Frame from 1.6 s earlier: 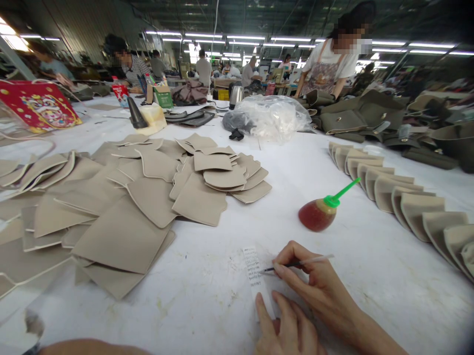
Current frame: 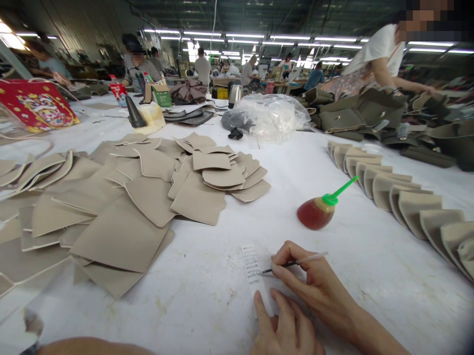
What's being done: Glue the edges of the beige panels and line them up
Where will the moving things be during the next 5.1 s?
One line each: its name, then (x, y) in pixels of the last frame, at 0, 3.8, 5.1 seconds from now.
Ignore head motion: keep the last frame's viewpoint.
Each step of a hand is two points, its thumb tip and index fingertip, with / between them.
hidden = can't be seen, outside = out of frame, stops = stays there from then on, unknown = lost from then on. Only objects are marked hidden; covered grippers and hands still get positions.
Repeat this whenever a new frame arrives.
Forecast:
glue squeeze bottle with green nozzle: (316, 212) hidden outside
white paper slip with writing: (253, 270) hidden outside
thin pen: (295, 262) hidden outside
beige panel with scalloped edge: hidden (261, 279) (230, 285)
left hand: (315, 325)/(301, 325) (242, 317)/(259, 317) (269, 314)/(262, 278)

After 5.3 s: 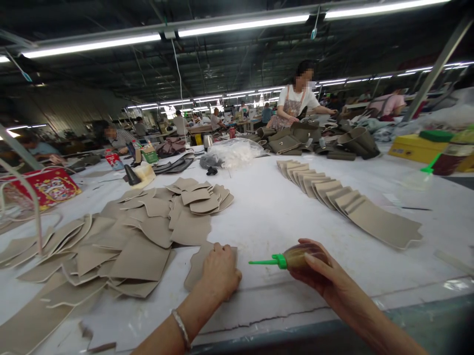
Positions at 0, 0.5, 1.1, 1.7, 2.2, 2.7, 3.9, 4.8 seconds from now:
glue squeeze bottle with green nozzle: (302, 259) (300, 254) (288, 250) (270, 250) (269, 252) (271, 249) (269, 278) (273, 267)
left hand: (233, 270)/(229, 256) (225, 262)/(235, 256) (226, 262)/(236, 258) (228, 262)/(237, 249) (230, 261)/(240, 252) (230, 261)/(239, 253) (228, 260)/(236, 248) (229, 259)/(238, 248)
right hand: (306, 252)/(303, 242) (293, 257)/(298, 233) (280, 250)/(283, 239) (262, 260)/(267, 234) (261, 262)/(263, 238) (264, 258)/(269, 236) (267, 286)/(267, 255) (269, 274)/(269, 247)

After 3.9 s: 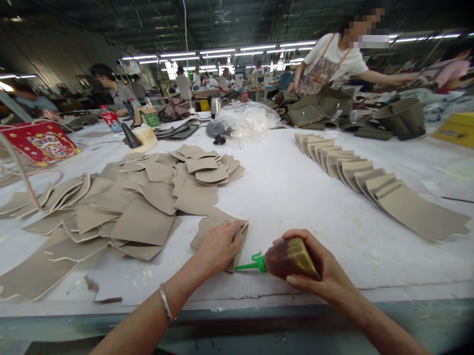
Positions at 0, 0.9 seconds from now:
glue squeeze bottle with green nozzle: (290, 260) (294, 248)
right hand: (287, 270)/(288, 235) (288, 256)/(290, 226)

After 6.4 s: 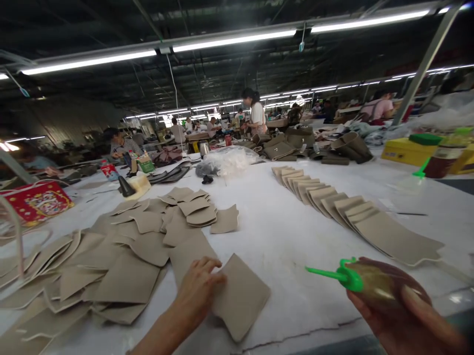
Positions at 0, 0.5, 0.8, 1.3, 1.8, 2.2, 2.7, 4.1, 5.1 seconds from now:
glue squeeze bottle with green nozzle: hidden (344, 282) (329, 285) (316, 281) (284, 267) (281, 265) (285, 268) (287, 289) (287, 280)
beige panel with scalloped edge: (240, 294) (228, 289) (225, 282) (221, 278) (220, 276) (219, 275) (220, 276) stops
left hand: (214, 281)/(233, 277) (233, 314)/(248, 306) (244, 311)/(243, 295) (237, 292)/(241, 280) (234, 281)/(248, 268) (238, 283)/(249, 270) (240, 283)/(249, 267) (240, 281)/(246, 263) (241, 280)/(247, 263)

